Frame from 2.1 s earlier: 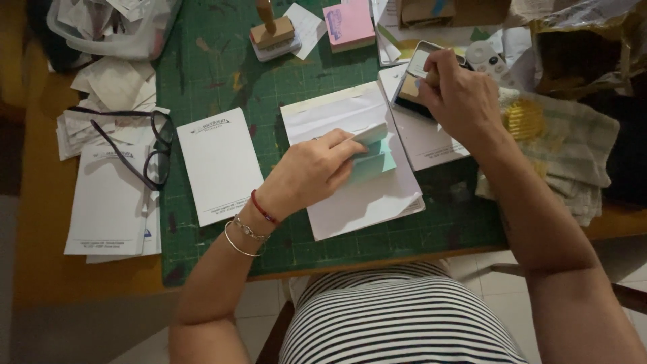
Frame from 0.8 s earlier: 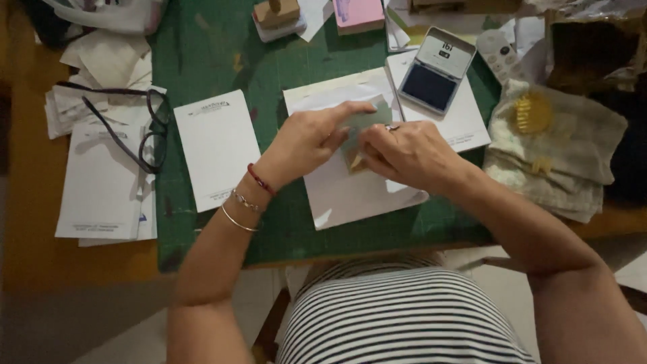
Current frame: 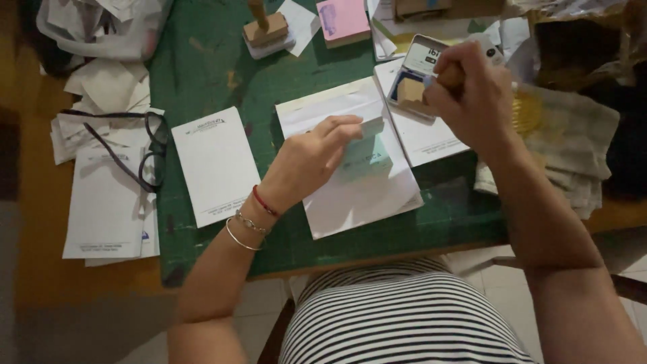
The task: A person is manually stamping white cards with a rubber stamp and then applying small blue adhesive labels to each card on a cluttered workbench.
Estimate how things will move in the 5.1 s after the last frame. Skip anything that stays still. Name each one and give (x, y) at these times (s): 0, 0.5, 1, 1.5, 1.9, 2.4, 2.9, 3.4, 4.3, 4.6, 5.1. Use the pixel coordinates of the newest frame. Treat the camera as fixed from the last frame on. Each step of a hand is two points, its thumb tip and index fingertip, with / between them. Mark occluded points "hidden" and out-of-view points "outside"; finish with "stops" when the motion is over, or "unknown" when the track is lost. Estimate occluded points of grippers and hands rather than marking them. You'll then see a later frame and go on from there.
wooden-handled rubber stamp: (421, 90) (415, 88) (415, 87) (416, 86) (375, 157) (357, 163) (368, 156) (421, 82) (416, 89) (415, 88) (394, 153)
left hand: (340, 145)/(356, 133) (342, 150)/(354, 149) (352, 182)/(361, 149) (341, 151)/(365, 141) (341, 147)/(358, 141) (339, 140)/(354, 135) (339, 144)/(355, 141) (360, 176)/(355, 150) (352, 160)/(351, 156) (349, 152)/(356, 141) (343, 146)/(348, 112)
right hand: (435, 79)/(445, 69) (417, 76)/(431, 66) (417, 77)/(432, 64) (421, 75)/(434, 65) (382, 152)/(377, 138) (358, 164)/(357, 147) (374, 154)/(375, 134) (431, 73)/(445, 63) (417, 79)/(431, 67) (419, 81)/(431, 67) (401, 146)/(404, 139)

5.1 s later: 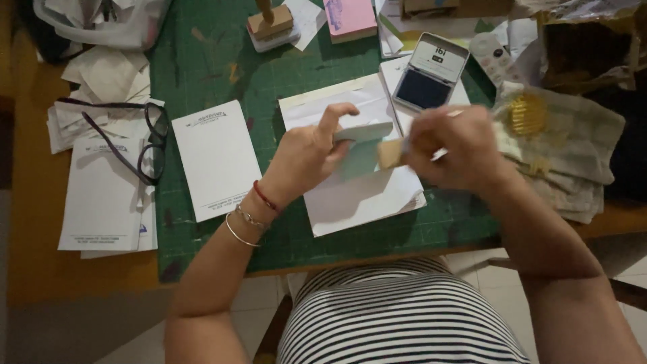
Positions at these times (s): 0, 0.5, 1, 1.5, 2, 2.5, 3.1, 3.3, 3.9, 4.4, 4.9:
wooden-handled rubber stamp: (398, 152) (358, 161) (359, 162) (431, 79) (421, 86) (423, 83) (431, 110) (390, 154) (360, 163) (377, 155) (433, 85)
left hand: (347, 144)/(353, 109) (344, 143)/(354, 104) (343, 139)/(365, 112) (349, 141)/(350, 142) (351, 151)/(354, 151) (363, 177)/(359, 144) (344, 140)/(376, 122) (348, 140)/(361, 134) (346, 139)/(357, 138) (342, 140)/(357, 140) (355, 153)/(354, 155)
right hand: (406, 145)/(409, 137) (360, 159)/(366, 150) (364, 157)/(362, 146) (441, 68)/(457, 58) (424, 73)/(434, 71) (426, 69)/(438, 64) (451, 90)/(461, 97) (393, 147)/(400, 142) (359, 158)/(360, 149) (379, 152)/(384, 137) (432, 77)/(449, 65)

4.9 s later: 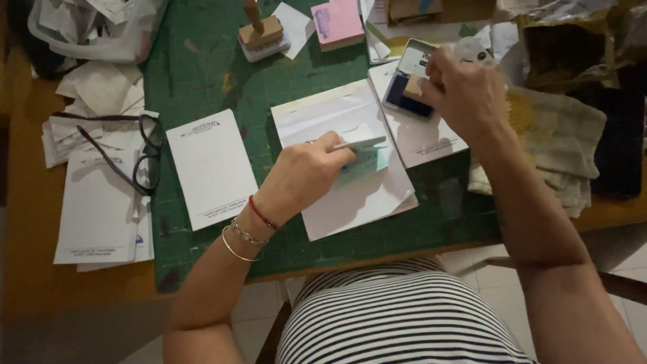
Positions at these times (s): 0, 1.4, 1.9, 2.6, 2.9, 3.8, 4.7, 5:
large ridged potato chip: (519, 113) (516, 127) (466, 347) hidden hidden hidden hidden hidden
left hand: (347, 157)/(346, 159) (342, 156)/(349, 157) (347, 160)/(351, 157) (343, 157)/(350, 156) (344, 158)/(350, 155) (343, 153)/(349, 155) (356, 182)/(352, 143) (354, 176)/(355, 145)
right hand: (420, 81)/(435, 69) (541, 130)/(541, 122) outside/(519, 350) (562, 186)/(563, 155) (577, 166)/(574, 162) (416, 89)/(430, 58) (419, 75)/(431, 69) (420, 76)/(430, 67)

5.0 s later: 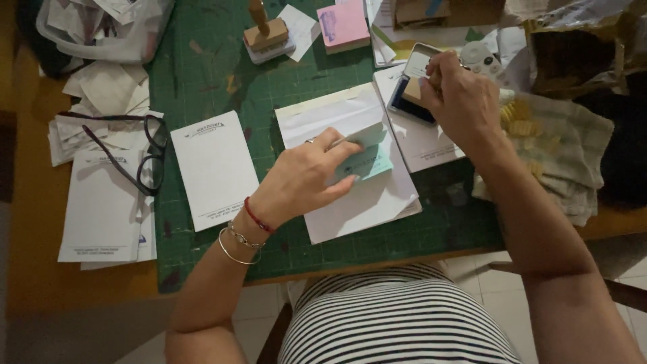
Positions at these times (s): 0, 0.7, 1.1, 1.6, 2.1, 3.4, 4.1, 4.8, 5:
wooden-handled rubber stamp: (418, 93) (417, 92) (428, 85) (379, 169) (359, 171) (423, 89) (414, 95) stops
left hand: (357, 179)/(358, 148) (345, 155)/(361, 147) (344, 147)/(357, 139) (346, 157)/(353, 156) (343, 155)/(354, 152) (339, 152)/(355, 153) (346, 161)/(355, 163) (355, 191)/(355, 164) (352, 189)/(354, 165)
right hand: (425, 79)/(435, 70) (423, 81)/(436, 72) (441, 71)/(452, 64) (390, 160)/(386, 156) (364, 170)/(364, 159) (435, 77)/(449, 72) (420, 86)/(432, 76) stops

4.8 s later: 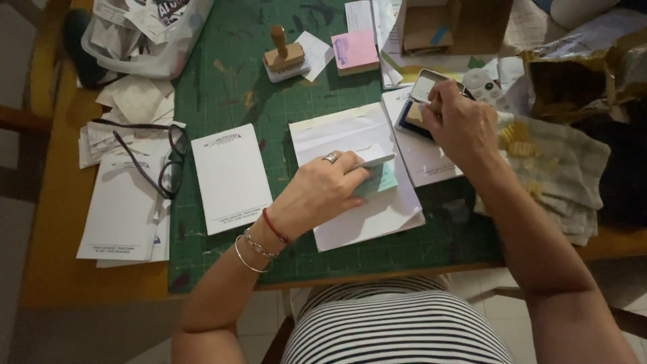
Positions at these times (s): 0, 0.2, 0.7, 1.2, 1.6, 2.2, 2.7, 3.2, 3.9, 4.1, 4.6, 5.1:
left hand: (362, 202)/(363, 177) (360, 200)/(362, 177) (359, 185)/(360, 178) (355, 183)/(361, 177) (359, 185)/(364, 176) (353, 185)/(362, 176) (356, 185)/(363, 177) (354, 187)/(362, 178) (357, 183)/(369, 172) (355, 179)/(369, 170) (358, 182)/(383, 166) (360, 180)/(375, 171)

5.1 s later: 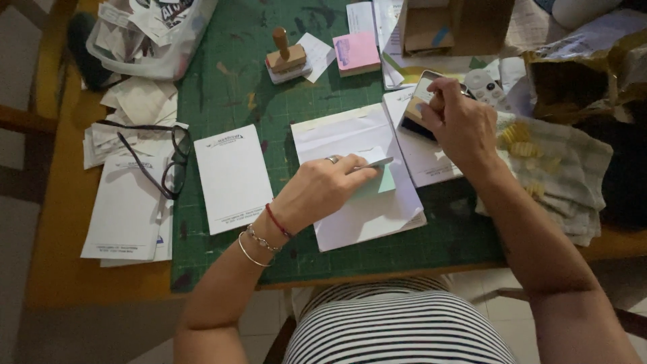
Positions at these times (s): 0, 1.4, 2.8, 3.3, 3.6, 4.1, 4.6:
wooden-handled rubber stamp: (421, 113) (364, 183) (421, 114) stops
small teal notepad: (369, 178) (357, 166) (366, 174) stops
left hand: (362, 181)/(376, 172) (352, 161)/(372, 153) (353, 174)/(360, 180) (362, 200)/(361, 182) (358, 199)/(362, 181) (359, 200)/(364, 180) (361, 187)/(363, 182)
right hand: (425, 107)/(435, 89) (365, 180)/(366, 168) (432, 107)/(441, 92) (425, 109)/(435, 95) stops

